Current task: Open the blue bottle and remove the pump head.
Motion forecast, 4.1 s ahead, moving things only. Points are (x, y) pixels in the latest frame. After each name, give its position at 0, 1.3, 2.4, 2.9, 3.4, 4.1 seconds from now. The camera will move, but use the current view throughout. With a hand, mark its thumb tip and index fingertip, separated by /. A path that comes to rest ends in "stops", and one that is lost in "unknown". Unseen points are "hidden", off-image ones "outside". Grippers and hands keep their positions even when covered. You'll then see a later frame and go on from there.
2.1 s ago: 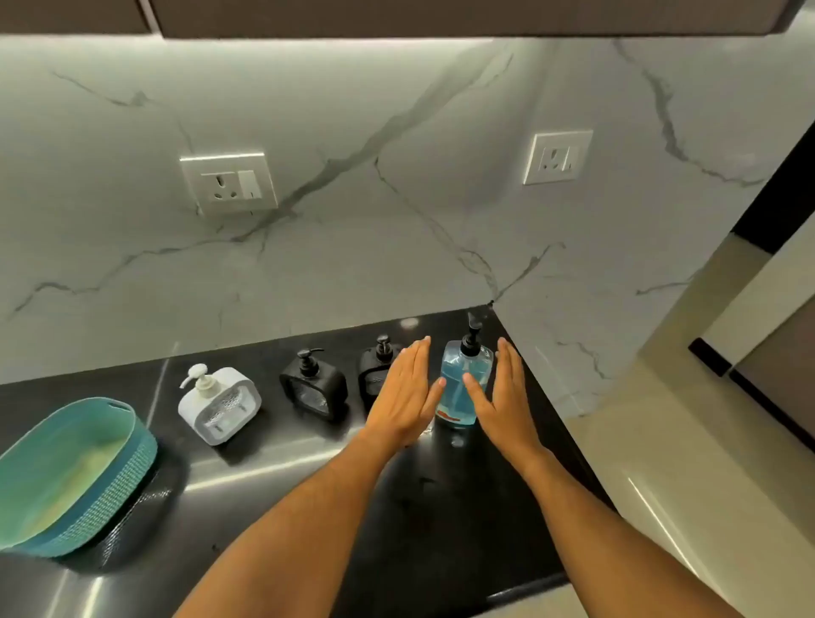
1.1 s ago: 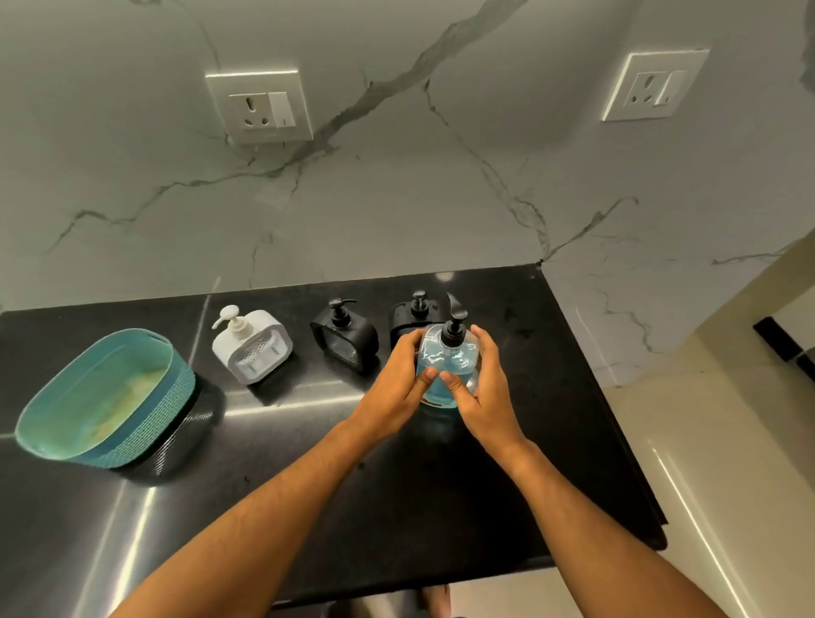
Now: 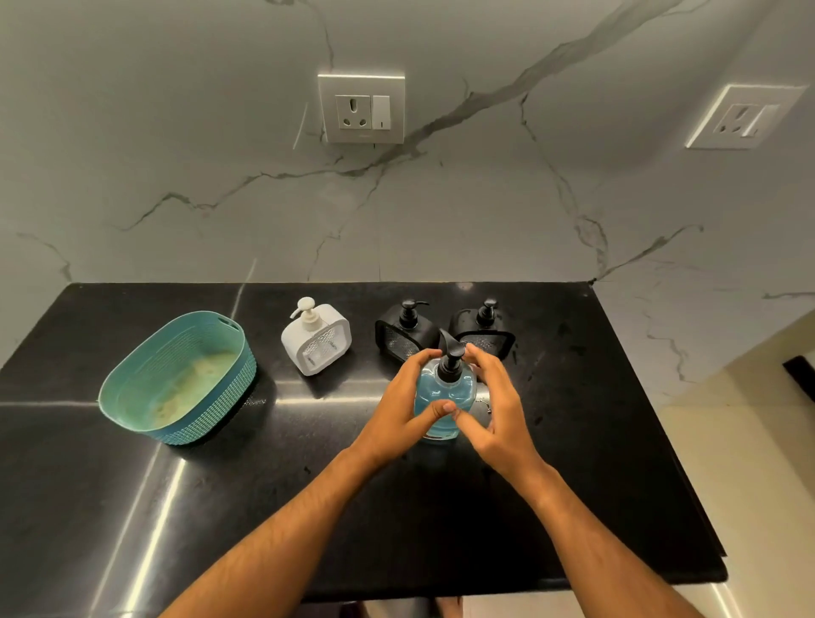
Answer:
black pump head with long tube: (450, 362) (456, 359) (453, 358) (457, 360) (490, 324) (534, 297)
right hand: (451, 406)/(467, 348) (434, 374)/(448, 333) (430, 375)/(451, 352) (433, 373)/(451, 355) (462, 340)/(479, 313) (500, 311)/(520, 288)

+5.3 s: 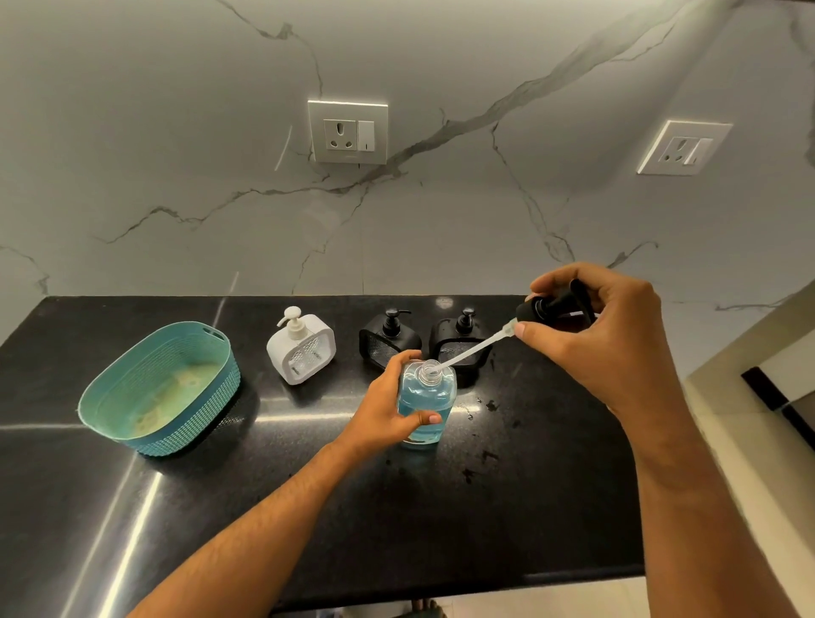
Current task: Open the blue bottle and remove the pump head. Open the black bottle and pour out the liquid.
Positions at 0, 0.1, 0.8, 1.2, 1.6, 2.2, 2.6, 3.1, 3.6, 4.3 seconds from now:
clear bottle of blue liquid: (425, 403) (424, 402) (477, 387) (517, 372) (536, 358) (532, 343) stops
black pump head with long tube: (540, 311) (542, 313) (648, 316) (721, 315) (786, 320) (626, 417) (580, 429) (577, 433) stops
left hand: (446, 413)/(422, 354) (445, 413)/(423, 360) (496, 398)/(479, 351) (540, 380)/(522, 337) (564, 365)/(542, 324) (557, 342)/(537, 307) (557, 348)/(536, 310) (561, 351)/(538, 308) (558, 347)/(532, 300) (500, 337)/(470, 284)
right hand: (513, 323)/(535, 290) (514, 327)/(534, 295) (614, 317)/(638, 300) (686, 313)/(711, 302) (752, 316)/(784, 309) (604, 414)/(622, 405) (560, 438)/(575, 421) (557, 438)/(576, 420) (557, 431)/(584, 414) (500, 365)/(519, 336)

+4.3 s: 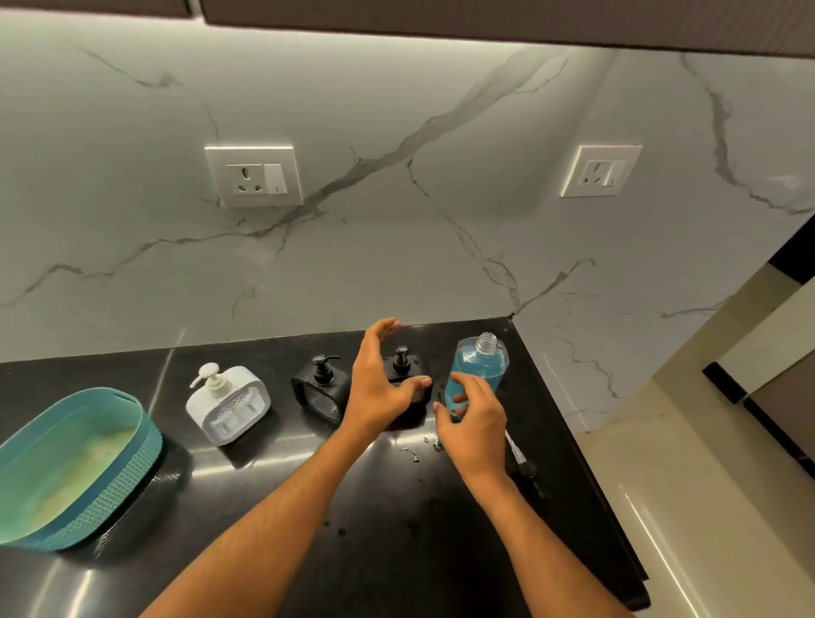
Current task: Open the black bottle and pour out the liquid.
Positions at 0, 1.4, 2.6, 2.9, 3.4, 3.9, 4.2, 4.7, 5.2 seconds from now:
black square dispenser bottle: (404, 385) (394, 428) (336, 497) (334, 499) (334, 498) (344, 496) (346, 484) (343, 471) (345, 471)
black pump head with short tube: (401, 359) (392, 407) (336, 480) (333, 482) (337, 478) (345, 462) (359, 449) (409, 443) (413, 490)
left hand: (430, 379)/(396, 325) (390, 440)/(381, 412) (331, 517)/(328, 491) (328, 519)/(330, 490) (334, 514)/(335, 481) (354, 511)/(337, 473) (352, 501)/(336, 463) (342, 487)/(329, 451) (342, 492)/(334, 452)
right hand: (435, 407)/(452, 375) (409, 438)/(411, 398) (333, 505)/(328, 470) (329, 508)/(324, 433) (325, 491)/(337, 470) (346, 480)/(330, 458) (354, 470)/(340, 445) (399, 461)/(401, 433) (397, 503)/(411, 479)

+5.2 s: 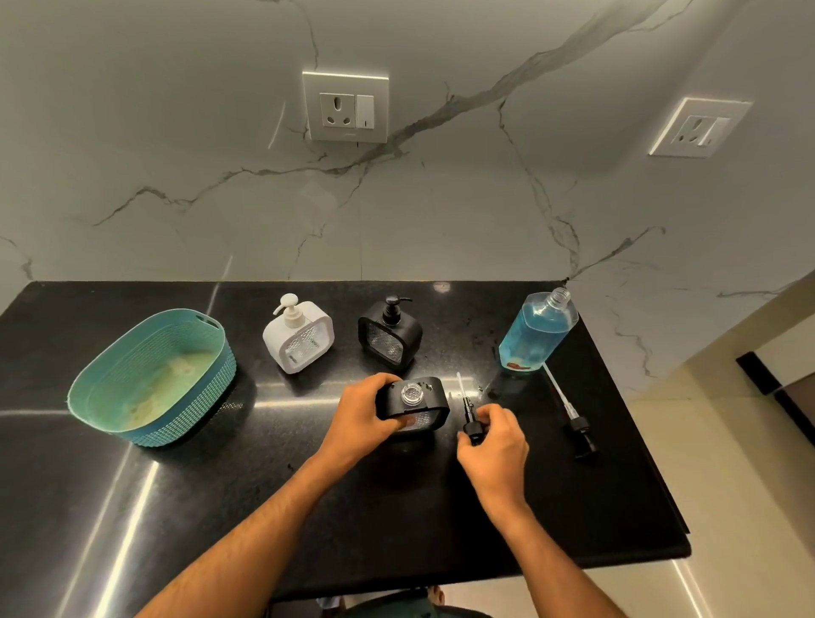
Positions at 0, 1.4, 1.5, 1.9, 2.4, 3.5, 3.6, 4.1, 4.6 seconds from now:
clear bottle of blue liquid: (536, 331) (536, 331) (536, 331) (536, 331) (542, 328) (537, 331) (535, 332) (498, 359) (476, 373)
black square dispenser bottle: (413, 405) (429, 392) (437, 384) (467, 361) (481, 345) (450, 352) (442, 356) (404, 370) (385, 378)
left hand: (410, 423)/(403, 387) (431, 409)/(419, 372) (440, 401)/(427, 366) (470, 373)/(456, 344) (485, 359)/(472, 329) (465, 364)/(442, 335) (461, 367)/(435, 338) (423, 385)/(398, 355) (405, 394)/(379, 365)
right hand: (457, 440)/(473, 419) (513, 385)/(538, 362) (526, 376)/(558, 349) (533, 355)/(575, 319) (528, 351)/(550, 307) (516, 342)/(544, 316) (514, 343)/(544, 316) (476, 375)/(504, 348) (457, 390)/(487, 357)

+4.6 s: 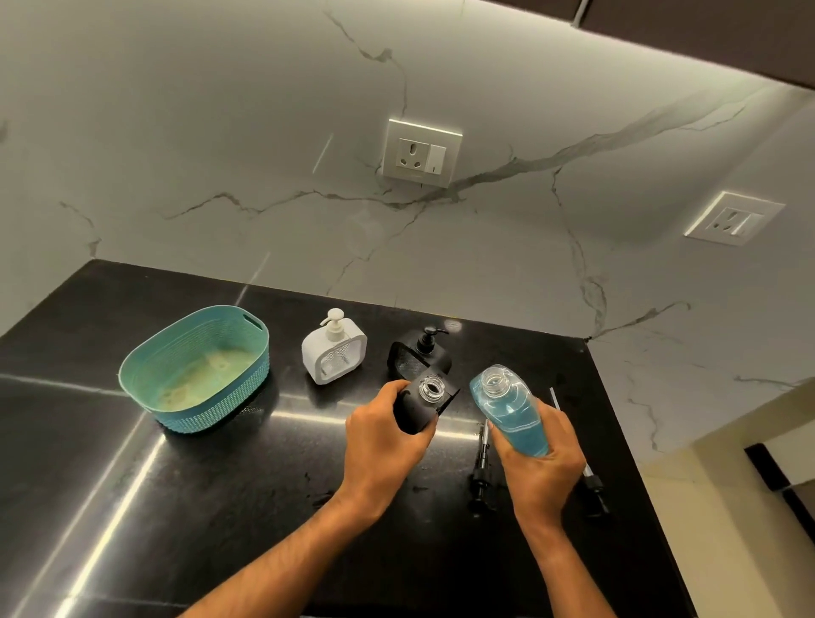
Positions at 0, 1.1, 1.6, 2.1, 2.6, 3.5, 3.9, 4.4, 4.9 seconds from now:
clear bottle of blue liquid: (512, 410) (495, 414) (501, 414) (509, 411) (512, 407) (512, 403) stops
right hand: (488, 424)/(521, 398) (481, 432)/(513, 391) (485, 435)/(510, 392) (487, 430)/(510, 388) (489, 426)/(512, 384) (486, 422)/(510, 380) stops

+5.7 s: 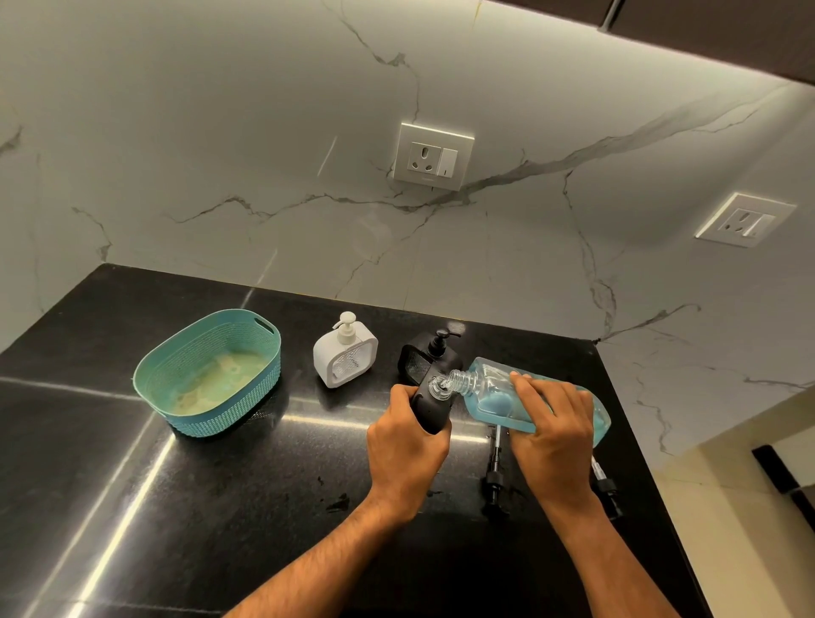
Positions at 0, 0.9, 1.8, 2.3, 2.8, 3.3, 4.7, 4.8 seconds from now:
clear bottle of blue liquid: (527, 400) (529, 395) (531, 394) (534, 394) (528, 397) (521, 390) (551, 359) (551, 358)
black square dispenser bottle: (433, 400) (434, 395) (437, 394) (439, 395) (439, 394) (444, 397) (492, 389) (493, 387)
left hand: (450, 419)/(424, 395) (451, 413)/(425, 390) (454, 413)/(428, 390) (456, 413)/(429, 391) (455, 412)/(428, 390) (462, 411)/(437, 393) (494, 394)/(484, 364) (494, 393)/(485, 363)
right hand: (502, 420)/(522, 377) (503, 417)/(523, 373) (505, 417)/(525, 371) (508, 418)/(528, 372) (506, 422)/(529, 375) (502, 413)/(533, 373) (546, 373)/(556, 339) (545, 372)/(556, 338)

